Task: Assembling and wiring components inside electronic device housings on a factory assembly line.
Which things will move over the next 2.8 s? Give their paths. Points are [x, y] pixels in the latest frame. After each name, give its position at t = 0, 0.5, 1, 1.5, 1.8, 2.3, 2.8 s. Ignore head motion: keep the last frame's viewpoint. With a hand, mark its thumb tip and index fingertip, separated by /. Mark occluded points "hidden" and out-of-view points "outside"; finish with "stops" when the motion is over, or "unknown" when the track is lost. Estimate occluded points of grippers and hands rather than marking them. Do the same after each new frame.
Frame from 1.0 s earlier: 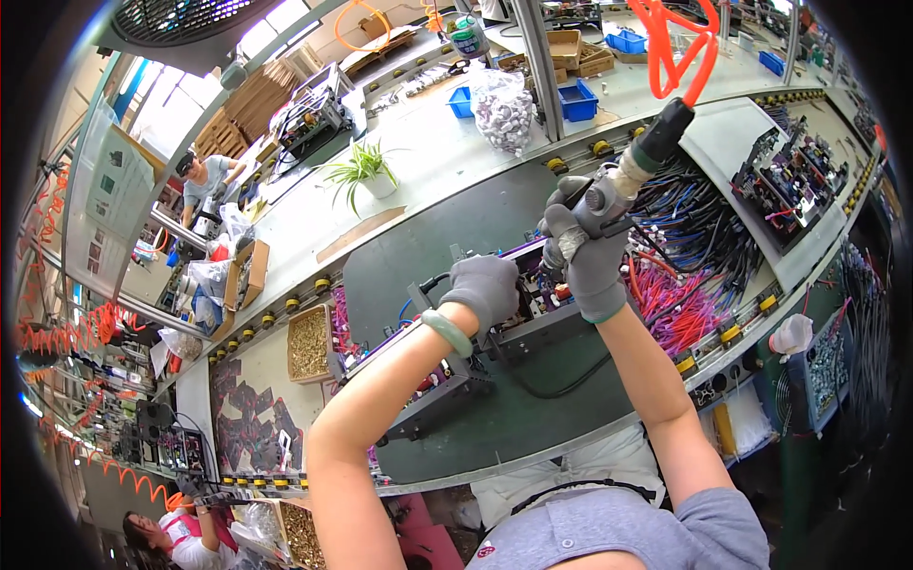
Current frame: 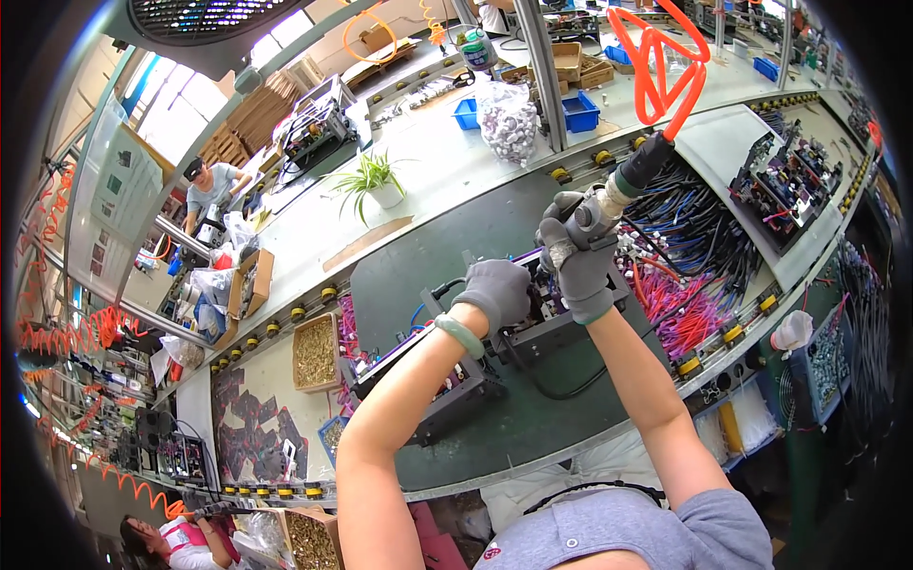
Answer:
silver pneumatic screwdriver with orange coiled hose: [593, 215] [592, 219] [693, 276] [702, 304] [696, 317] [582, 171] [555, 180]
left hand: [518, 299]/[511, 296] [521, 297]/[515, 292] [520, 312]/[547, 309] [531, 315]/[553, 335] [527, 329]/[553, 335] [520, 298]/[506, 288] [523, 297]/[508, 294]
right hand: [538, 226]/[554, 205] [540, 233]/[555, 209] [667, 276]/[650, 223] [674, 309]/[666, 247] [678, 322]/[673, 264] [534, 185]/[543, 170] [514, 198]/[520, 185]

